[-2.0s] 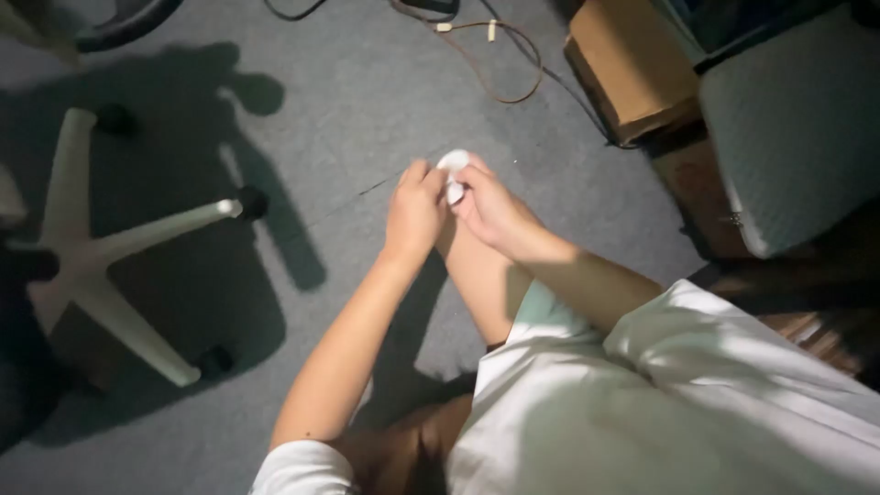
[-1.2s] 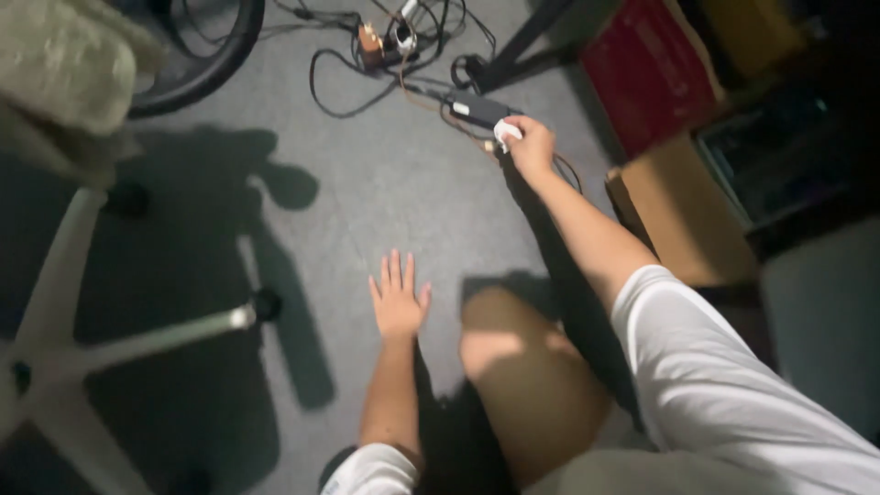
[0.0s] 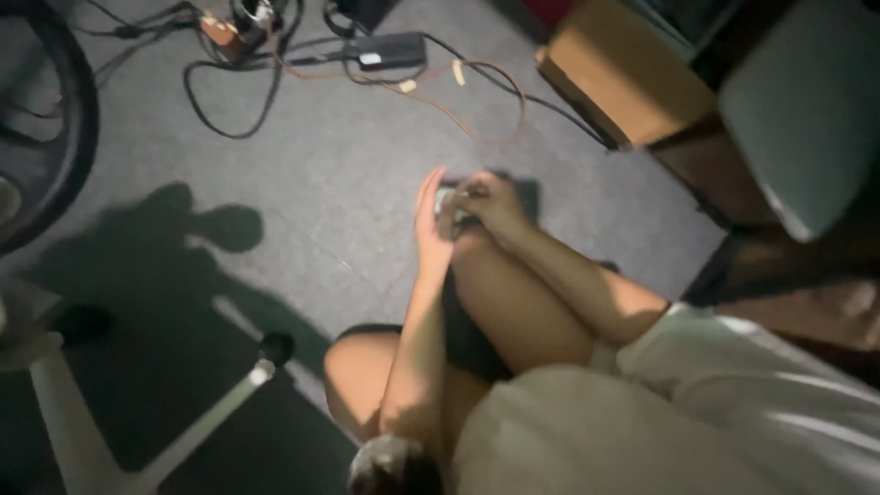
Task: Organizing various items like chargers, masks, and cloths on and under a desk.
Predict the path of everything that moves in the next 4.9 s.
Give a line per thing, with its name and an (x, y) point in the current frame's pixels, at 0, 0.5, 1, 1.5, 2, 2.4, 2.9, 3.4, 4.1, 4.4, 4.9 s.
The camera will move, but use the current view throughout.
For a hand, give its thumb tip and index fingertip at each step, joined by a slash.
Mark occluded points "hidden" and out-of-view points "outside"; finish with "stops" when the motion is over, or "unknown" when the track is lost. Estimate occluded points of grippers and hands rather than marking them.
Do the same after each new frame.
crumpled white wipe: (450, 205) (422, 253) (445, 253) (521, 235) (434, 245) (377, 255) (353, 239) (345, 241) (349, 237) (344, 246) (356, 243)
black laptop charger with cable: (390, 52) (390, 52) (401, 72) (411, 116) (381, 63) (366, 52) (366, 52) (343, 24) (370, 11) stops
left hand: (442, 194)/(433, 170) (431, 240)/(436, 237) (455, 243)/(455, 235) (522, 199)/(531, 193) (441, 231)/(435, 219) (383, 239)/(372, 229) (355, 223)/(346, 209) (319, 223)/(309, 212) (320, 226)/(310, 211) (313, 240)/(308, 220) (326, 230)/(324, 211)
right hand: (460, 194)/(458, 182) (530, 176)/(536, 148) (518, 204)/(524, 206) (559, 231)/(548, 209) (552, 167)/(542, 146) (372, 146)/(357, 130) (253, 174)/(199, 138) (303, 201)/(305, 194) (219, 70)/(195, 61) (223, 86)/(207, 52) (216, 64)/(196, 45)

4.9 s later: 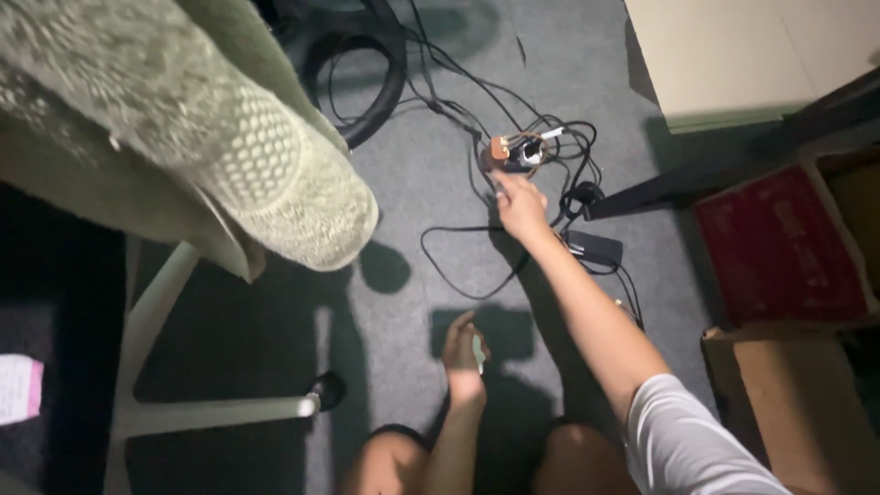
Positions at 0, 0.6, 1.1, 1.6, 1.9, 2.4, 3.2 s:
crumpled white wipe: (478, 351) (491, 332) (498, 319) (501, 322) (492, 346) (469, 404) hidden
black laptop charger with cable: (593, 249) (593, 249) (607, 208) (604, 202) (620, 206) (589, 263) (867, 403)
left hand: (470, 325)/(474, 312) (483, 304)/(489, 296) (488, 292)/(496, 286) (492, 300)/(502, 294) (469, 295)/(483, 288) (465, 366)/(470, 358) unknown
right hand: (497, 192)/(495, 177) (440, 112)/(443, 85) (435, 103)/(439, 84) (413, 113)/(409, 103) (473, 238)/(469, 221) (607, 481)/(569, 419) unknown

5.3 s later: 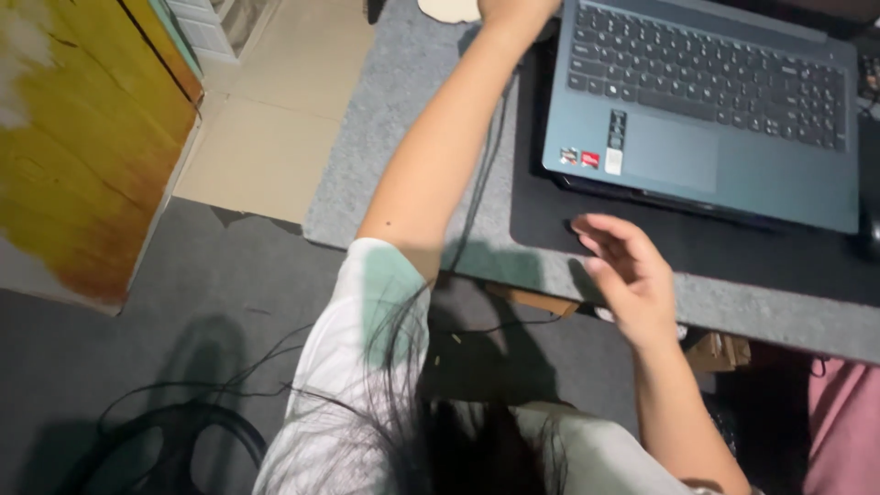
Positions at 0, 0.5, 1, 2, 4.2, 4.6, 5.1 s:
crumpled white wipe: hidden hidden hidden hidden (437, 68) (472, 199) (439, 195)
black laptop charger with cable: hidden hidden hidden (503, 128) (452, 368) stops
right hand: (591, 260)/(594, 219) (622, 267)/(618, 232) (616, 265)/(611, 231) (572, 184)/(577, 135) (514, 268)/(477, 258) (529, 314)/(494, 306) (587, 444)/(546, 447)

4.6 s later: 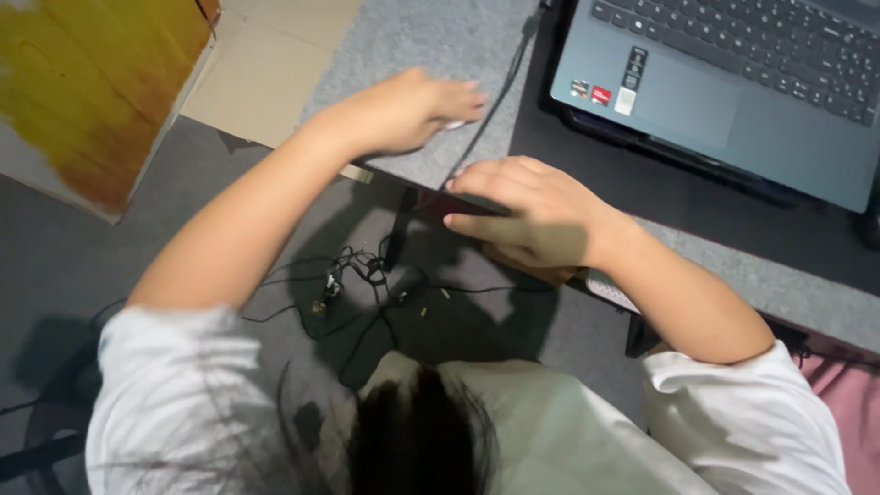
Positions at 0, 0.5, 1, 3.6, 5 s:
crumpled white wipe: (455, 124) (407, 96) (519, 217) hidden hidden
left hand: (450, 116)/(476, 109) (389, 113)/(404, 63) (493, 227)/(503, 224) (589, 32)/(583, 25) unknown
right hand: (489, 241)/(450, 225) (525, 376)/(482, 370) (613, 389)/(587, 380) (623, 459)/(599, 439) (646, 491)/(625, 462)

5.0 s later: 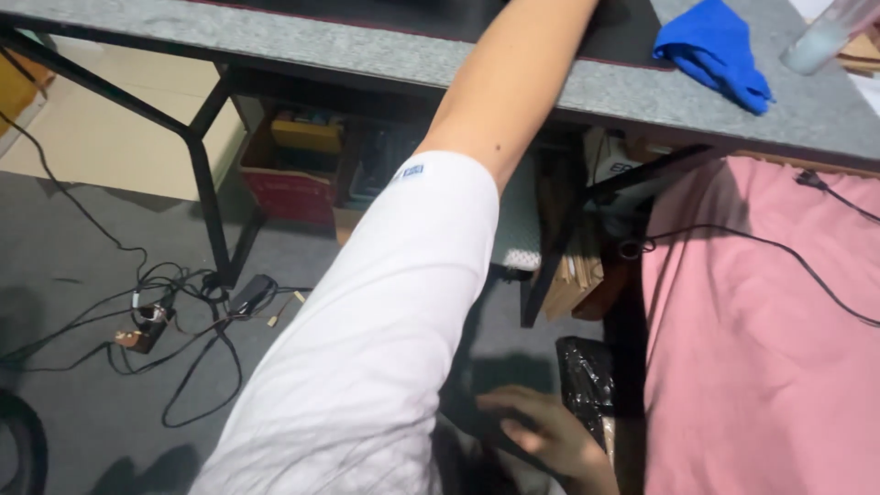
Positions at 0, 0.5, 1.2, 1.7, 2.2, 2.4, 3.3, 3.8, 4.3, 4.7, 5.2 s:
crumpled white wipe: hidden hidden hidden hidden (616, 27) (576, 83) (391, 340) (409, 309) (366, 275) (343, 244) (305, 170)
right hand: (506, 428)/(482, 403) (530, 409)/(509, 381) (510, 417)/(491, 399) (512, 396)/(495, 377) (507, 386)/(490, 373) (559, 307)/(539, 267) (369, 309)/(378, 341) (416, 303)/(395, 297) (373, 273)/(371, 257) (360, 232)/(359, 237) (315, 179)/(315, 173)

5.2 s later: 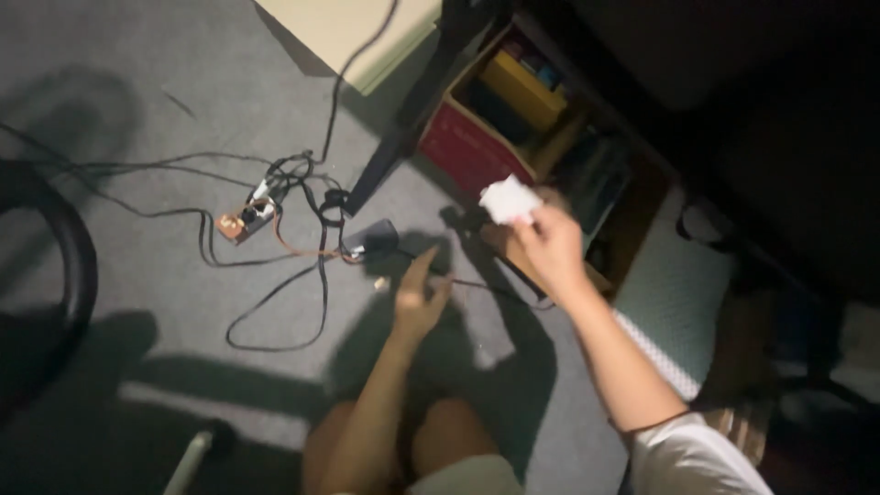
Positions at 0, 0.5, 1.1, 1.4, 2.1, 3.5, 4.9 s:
crumpled white wipe: (510, 201) outside (475, 17) hidden hidden outside outside
left hand: (447, 282)/(436, 253) (441, 356)/(436, 319) (472, 307)/(463, 279) (514, 78)/(538, 31) outside outside (565, 173)/(550, 109)
right hand: (514, 224)/(520, 216) (514, 23)/(508, 3) (478, 38)/(466, 32) (486, 31)/(476, 18) (515, 5)/outside outside outside

